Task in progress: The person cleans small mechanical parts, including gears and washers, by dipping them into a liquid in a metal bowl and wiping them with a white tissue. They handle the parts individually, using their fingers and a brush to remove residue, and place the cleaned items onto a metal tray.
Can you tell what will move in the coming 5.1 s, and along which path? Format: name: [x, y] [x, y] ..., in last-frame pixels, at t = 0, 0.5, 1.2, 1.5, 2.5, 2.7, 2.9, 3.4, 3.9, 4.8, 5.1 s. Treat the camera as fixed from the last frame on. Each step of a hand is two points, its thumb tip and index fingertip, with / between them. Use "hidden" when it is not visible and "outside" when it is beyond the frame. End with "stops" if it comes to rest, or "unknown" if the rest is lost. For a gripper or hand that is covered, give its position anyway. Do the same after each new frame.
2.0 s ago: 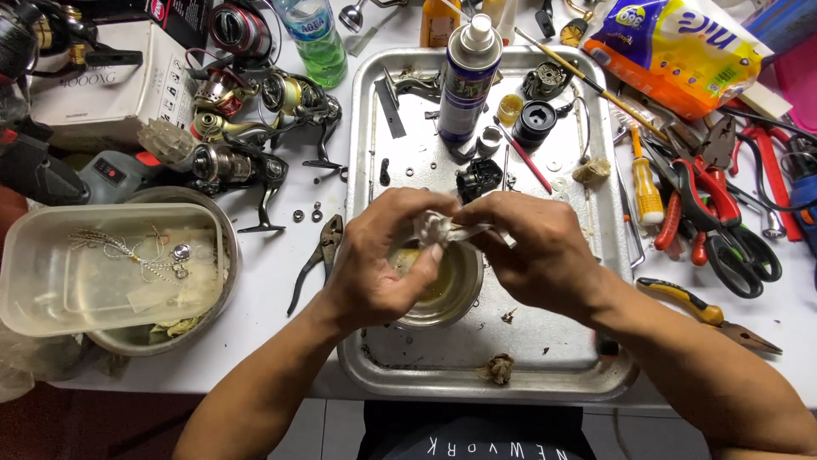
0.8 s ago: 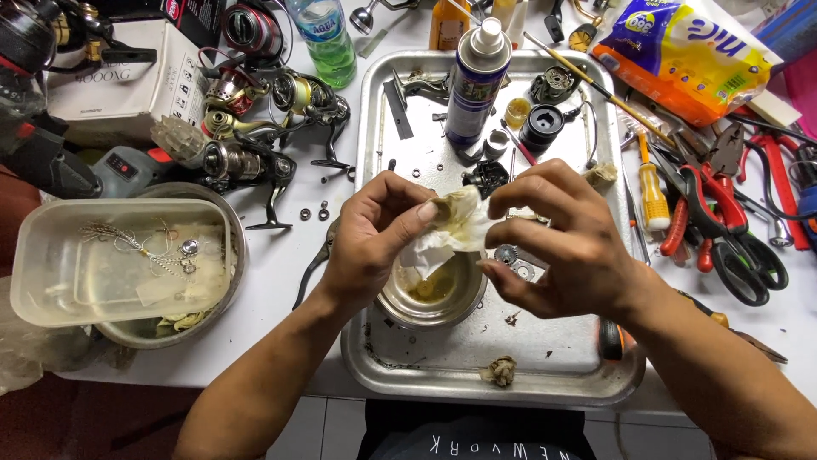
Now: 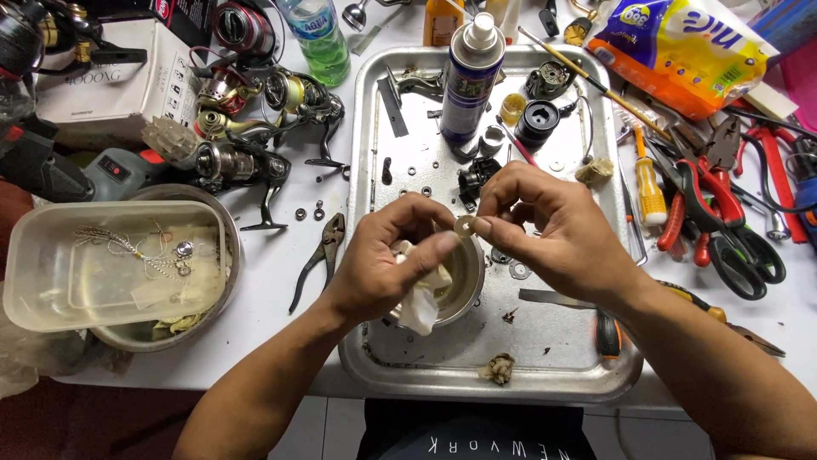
white tissue: [419, 291] [414, 286] [412, 278] [406, 273] [374, 256] [369, 257] [359, 254] [373, 308] [378, 313] [353, 313] [348, 314]
flat brass washer: [466, 226] [484, 210] [540, 175] [562, 162] stops
left hand: [449, 244]/[451, 233] [442, 232]/[445, 234] [435, 220]/[437, 224] [424, 212]/[425, 220] [384, 185]/[384, 192] [381, 187]/[380, 194] [404, 214]/[399, 216] [426, 253]/[431, 252] [434, 262]/[432, 256] [409, 270]/[405, 262] [407, 274]/[394, 266]
right hand: [474, 226]/[483, 226] [504, 209]/[501, 207] [572, 149]/[595, 141] [577, 158]/[589, 136] [409, 283]/[424, 282] [415, 282]/[418, 278] [420, 271]/[417, 257] [433, 263]/[439, 244] [443, 268]/[444, 255] [431, 268]/[438, 269] [423, 256]/[427, 251]

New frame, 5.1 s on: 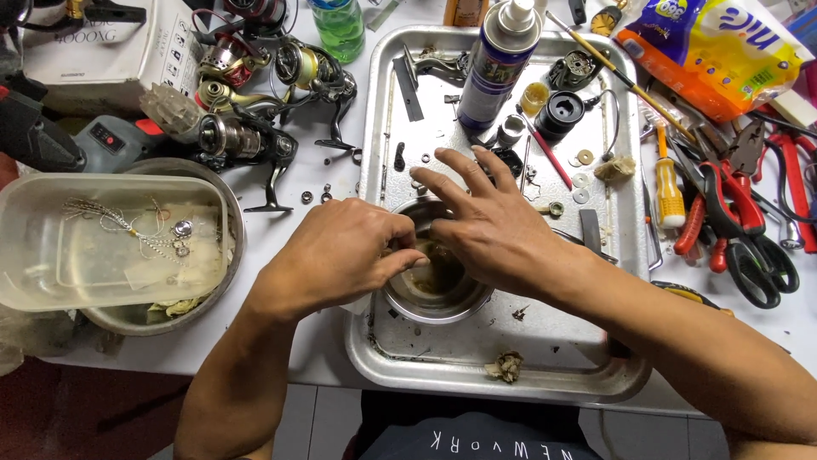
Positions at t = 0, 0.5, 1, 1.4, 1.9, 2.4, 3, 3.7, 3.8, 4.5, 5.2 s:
white tissue: [359, 303] [361, 301] [375, 273] [381, 300] hidden hidden hidden hidden hidden [412, 241] [465, 213]
left hand: [422, 264]/[408, 255] [428, 253]/[412, 240] [433, 211]/[410, 219] [443, 255]/[445, 241] [435, 263]/[425, 256] [437, 262]/[419, 264] [438, 264]/[420, 268] [433, 260]/[418, 261] [435, 262]/[418, 264] [458, 246]/[453, 235] [454, 239]/[461, 172]
right hand: [438, 246]/[442, 242] [435, 255]/[444, 247] [459, 233]/[470, 221] [460, 247]/[466, 232] [460, 275]/[465, 254] [460, 287]/[467, 261] [461, 287]/[465, 273] [460, 279]/[471, 263] [464, 284]/[457, 255] [472, 247]/[473, 232] [498, 219]/[503, 205]

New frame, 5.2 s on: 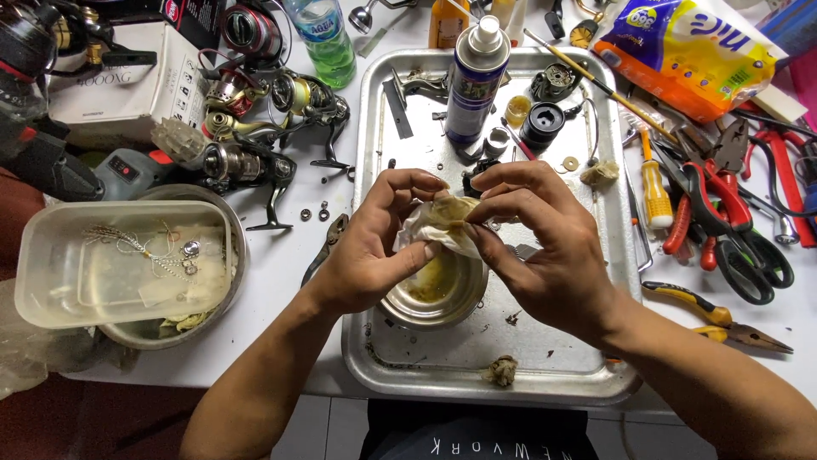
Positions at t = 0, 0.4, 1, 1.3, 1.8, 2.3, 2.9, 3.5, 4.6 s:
white tissue: [440, 224] [445, 227] [448, 235] [461, 230] [485, 246] [469, 227] [461, 233] [452, 235] [475, 225]
left hand: [433, 248]/[436, 186] [444, 241]/[430, 198] [436, 243]/[425, 227] [448, 237]/[442, 218] [442, 268]/[452, 233] [448, 238]/[442, 206] [448, 236]/[446, 223] [448, 231]/[449, 214] [460, 247]/[464, 220]
right hand: [470, 228]/[474, 214] [470, 231]/[473, 218] [460, 255]/[457, 214] [481, 238]/[469, 209] [483, 241]/[480, 212] [494, 235]/[481, 217] [477, 245]/[472, 223] [469, 247]/[472, 224] [471, 233]/[469, 201]

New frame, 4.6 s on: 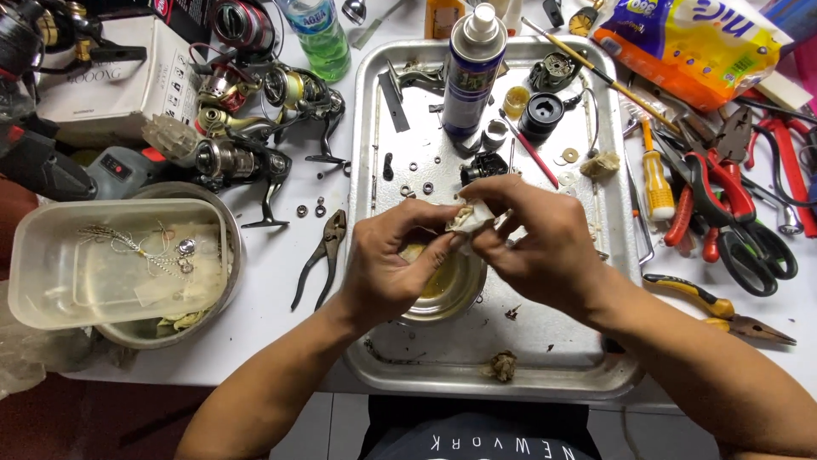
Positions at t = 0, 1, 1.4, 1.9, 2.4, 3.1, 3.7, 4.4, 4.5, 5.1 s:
white tissue: [471, 220] [466, 232] [466, 234] [502, 180] [465, 218] [455, 210] [470, 239] [472, 232] [471, 230] [460, 226]
left hand: [456, 242]/[459, 214] [437, 236]/[449, 223] [440, 238]/[447, 228] [451, 239]/[460, 204] [450, 236]/[442, 210] [445, 225]/[438, 212] [445, 242]/[456, 213] [450, 245]/[443, 210] [446, 239]/[439, 196] [446, 244]/[451, 203]
right hand: [467, 227]/[465, 195] [484, 233]/[465, 218] [480, 233]/[464, 224] [506, 191]/[506, 177] [481, 224]/[468, 206] [462, 231]/[475, 224] [493, 237]/[499, 242] [490, 228]/[486, 203] [494, 223]/[491, 200] [492, 226]/[484, 204]

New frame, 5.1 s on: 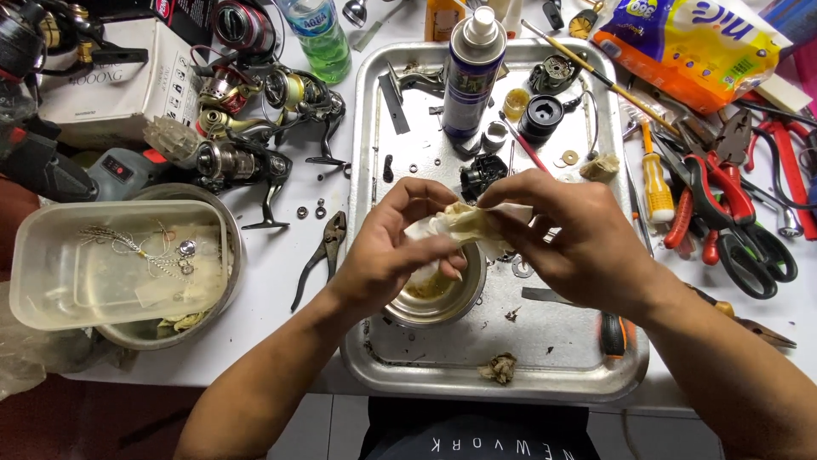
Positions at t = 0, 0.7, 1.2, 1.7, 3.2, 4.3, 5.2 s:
white tissue: [460, 227] [446, 229] [461, 231] [456, 213] [444, 228] [334, 183] hidden
flat brass washer: hidden hidden hidden [576, 129] [570, 146] stops
left hand: [446, 245]/[451, 204] [446, 248]/[445, 203] [441, 249]/[454, 214] [437, 231]/[440, 205] [442, 232]/[448, 204] [372, 187]/[366, 146] [372, 175]/[377, 159]
right hand: [491, 227]/[483, 205] [473, 253]/[470, 238] [496, 226]/[499, 207] [578, 132]/[593, 122] [469, 243]/[467, 223] [513, 197]/[509, 176] [488, 205]/[490, 199]

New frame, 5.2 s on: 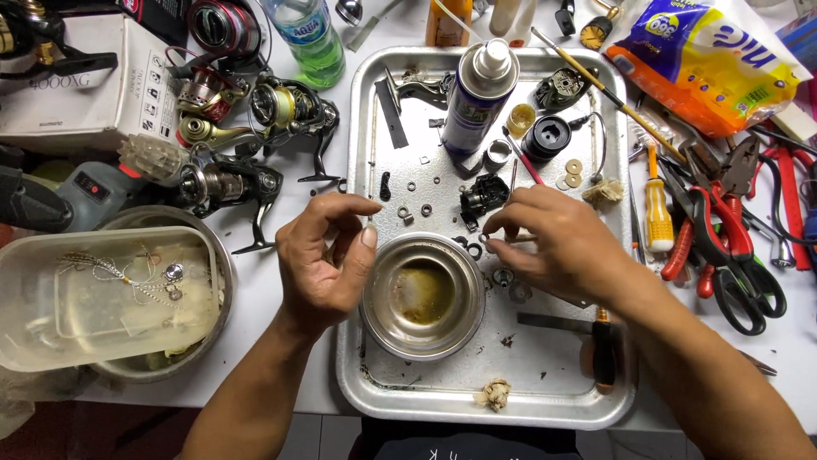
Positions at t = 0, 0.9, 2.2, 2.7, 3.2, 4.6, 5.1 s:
small metal gear: [486, 282] [500, 294] hidden [432, 304] stops
left hand: [371, 228]/[376, 211] [441, 303]/[446, 291] [419, 277]/[423, 265] [399, 264]/[403, 266] [418, 268]/[412, 265] [326, 251]/[346, 243] [324, 256]/[347, 244]
right hand: [489, 242]/[491, 234] [508, 305]/[500, 298] [450, 298]/[449, 292] [468, 292]/[467, 284] [543, 236]/[557, 228] [494, 263]/[503, 244] [438, 310]/[446, 299]

